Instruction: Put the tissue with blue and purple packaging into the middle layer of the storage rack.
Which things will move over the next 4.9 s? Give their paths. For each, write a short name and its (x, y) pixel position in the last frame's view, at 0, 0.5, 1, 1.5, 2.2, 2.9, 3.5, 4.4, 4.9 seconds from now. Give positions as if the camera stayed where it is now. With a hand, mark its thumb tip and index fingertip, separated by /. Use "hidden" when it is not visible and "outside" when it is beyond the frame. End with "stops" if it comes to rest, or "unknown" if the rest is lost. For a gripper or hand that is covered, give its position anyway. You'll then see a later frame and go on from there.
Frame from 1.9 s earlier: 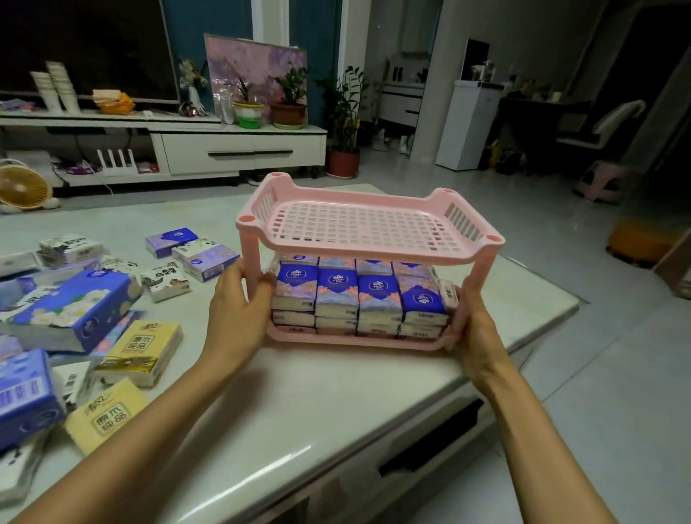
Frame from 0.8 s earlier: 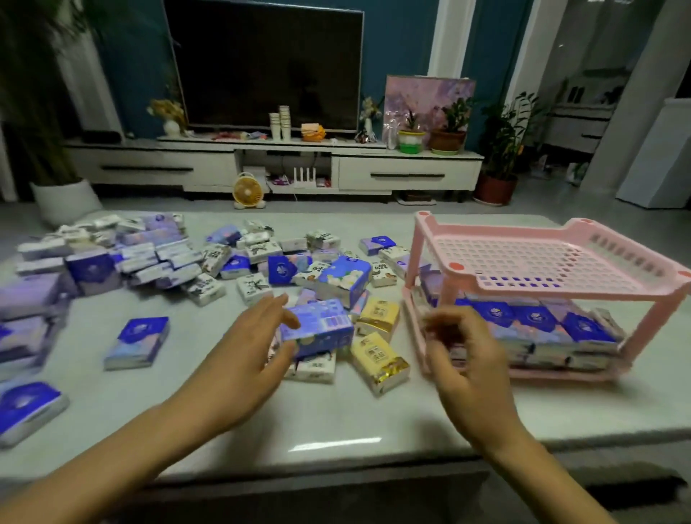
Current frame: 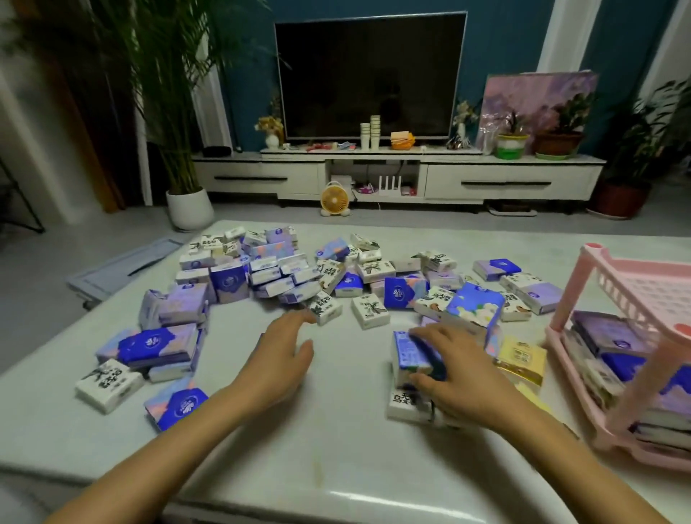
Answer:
light blue patterned tissue pack: hidden (302, 277) (379, 262) (667, 275) (659, 279) (652, 283) (660, 289) stops
lavender tissue pack: hidden (281, 286) (315, 252) (590, 267) outside outside outside stops
blue and pastel tissue pack: (270, 358) (270, 358) (270, 358) (270, 358) (270, 358) (270, 358) (270, 358) (366, 335) outside
blue and pastel tissue pack: (178, 406) (178, 406) (178, 406) (178, 406) (178, 406) (178, 406) (178, 406) (242, 361) (452, 318)
large blue tissue pack with barcode: (416, 357) (355, 348) stops
left hand: (311, 337)/(320, 314) (283, 294)/(277, 269) (322, 251)/(306, 244) (571, 263)/(558, 270) outside/(689, 267) (669, 289)/(656, 291) (386, 303)/(400, 292) (281, 391)/(259, 315) unknown
right hand: (402, 368)/(402, 316) (284, 296)/(300, 269) (374, 268)/(380, 247) (660, 265)/(664, 280) outside outside/(690, 281) (456, 282)/(437, 251) (347, 386)/(338, 287) outside

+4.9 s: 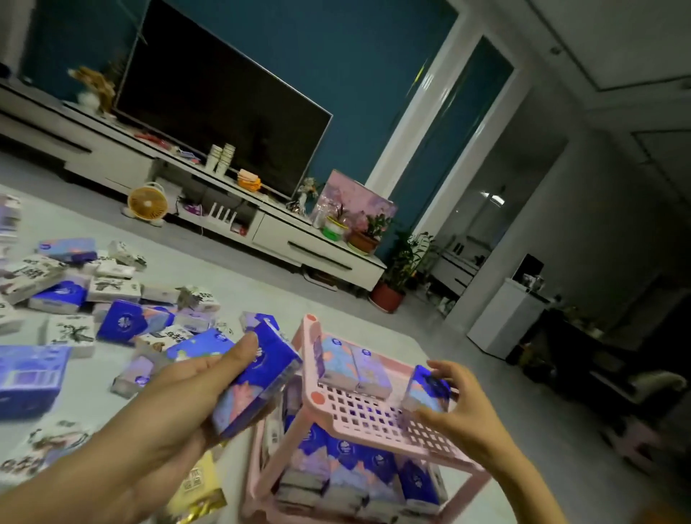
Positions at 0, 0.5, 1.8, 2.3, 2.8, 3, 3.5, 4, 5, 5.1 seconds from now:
blue and pastel tissue pack: (428, 391) (397, 378) stops
blue and pastel tissue pack: (97, 351) (322, 349) (425, 387) (423, 381) (434, 391) stops
blue and purple tissue pack: hidden hidden hidden hidden hidden hidden hidden hidden outside (29, 369)
blue and pastel tissue pack: hidden hidden hidden hidden hidden hidden hidden hidden outside (57, 393)
right hand: (414, 415)/(420, 368) (413, 408)/(400, 370) (421, 393)/(422, 385) (380, 390)/(391, 357) (373, 384)/(387, 358) (407, 369)/(418, 342) (82, 417)/(88, 375) outside outside/(22, 321) outside/(73, 327)

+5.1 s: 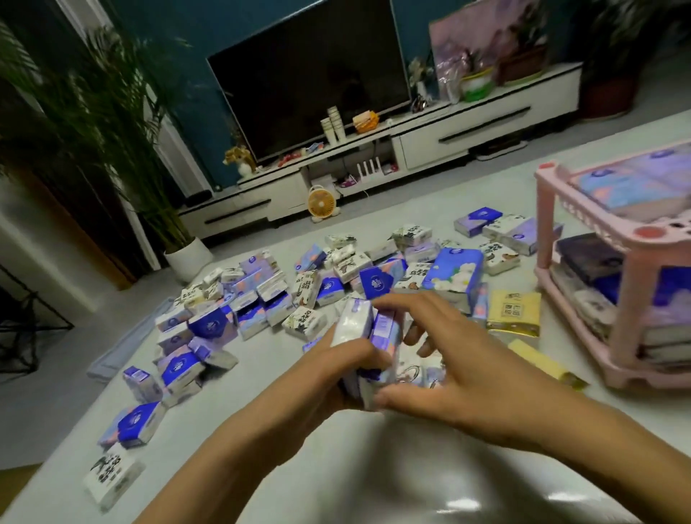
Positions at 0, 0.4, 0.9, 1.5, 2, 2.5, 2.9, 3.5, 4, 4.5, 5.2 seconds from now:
blue and purple tissue pack: (352, 340) (528, 174) outside outside outside outside stops
blue and pastel tissue pack: (381, 348) outside outside outside outside outside outside stops
left hand: (377, 397)/(388, 339) (548, 169)/(497, 168) outside outside outside/(655, 178) (621, 206)/(636, 160) outside outside (511, 190)/(521, 172) (377, 328)/(387, 313) (431, 323)/(415, 288)
right hand: (363, 409)/(354, 298) outside outside outside outside outside outside outside outside (494, 309)/(472, 306) (464, 316)/(462, 293)

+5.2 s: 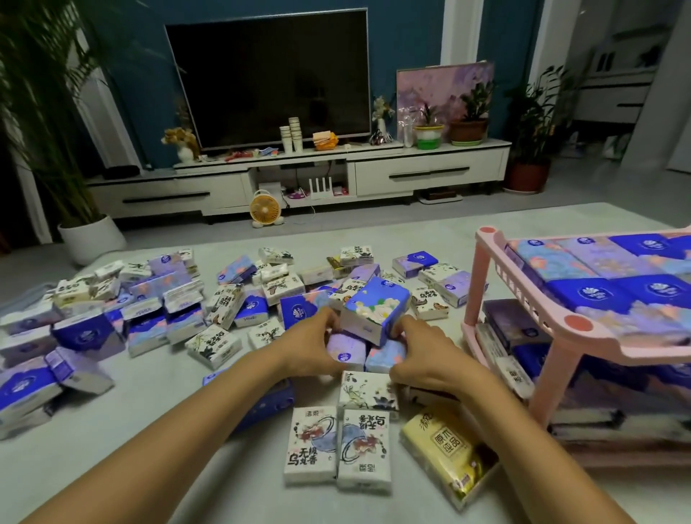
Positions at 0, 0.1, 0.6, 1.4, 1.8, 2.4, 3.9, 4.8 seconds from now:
light blue patterned tissue pack: (385, 355) (381, 356) (444, 383) outside outside outside outside hidden
lavender tissue pack: (345, 350) (335, 347) (356, 211) outside outside outside outside hidden
left hand: (355, 366)/(345, 325) (347, 370)/(334, 315) (367, 266)/(343, 201) outside outside outside outside outside
right hand: (390, 364)/(391, 338) (377, 370)/(389, 336) (437, 442)/(413, 316) outside outside outside outside (677, 260)/(651, 248)

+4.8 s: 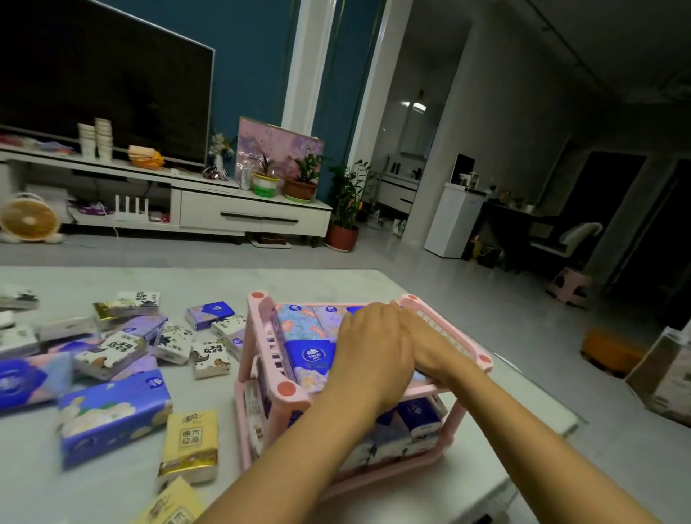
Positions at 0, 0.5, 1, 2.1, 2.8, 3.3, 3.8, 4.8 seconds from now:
blue and pastel tissue pack: (30, 380) (30, 380) (14, 380) outside outside (58, 294) (310, 309) (309, 315)
blue and pastel tissue pack: hidden hidden hidden (28, 359) outside (271, 249) (354, 317) (338, 313)
left hand: (403, 323)/(400, 317) outside outside outside outside (60, 298)/(44, 257) (302, 284)/(295, 282) (291, 283)/(283, 280)
right hand: (380, 325)/(372, 314) (183, 363)/(153, 346) (10, 403)/(15, 332) (36, 363)/(76, 338) (9, 370)/(42, 324) (292, 264)/(290, 249) (354, 296)/(339, 294) (340, 285)/(332, 278)

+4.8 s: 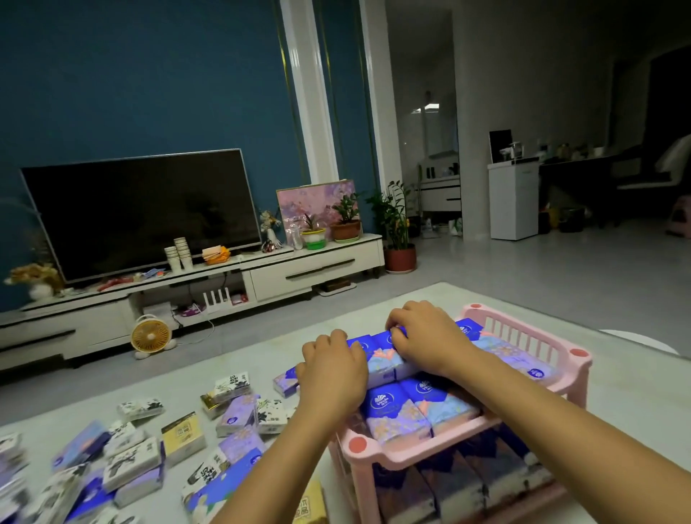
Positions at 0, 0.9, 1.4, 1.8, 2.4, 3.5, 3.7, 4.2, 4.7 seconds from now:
blue and pastel tissue pack: outside outside outside outside outside (300, 390) (348, 359) (469, 306) (481, 327)
blue and pastel tissue pack: outside outside outside hidden hidden (442, 327) (438, 338) stops
left hand: (344, 334)/(339, 332) outside outside outside outside (293, 389)/(309, 352) (342, 358)/(353, 323) (414, 303)/(399, 276) (370, 348)/(333, 326)
right hand: (393, 320)/(384, 315) (73, 510)/(84, 492) outside outside outside (452, 348)/(429, 306) (446, 353)/(417, 305) (476, 330)/(454, 285) (499, 343)/(462, 303)

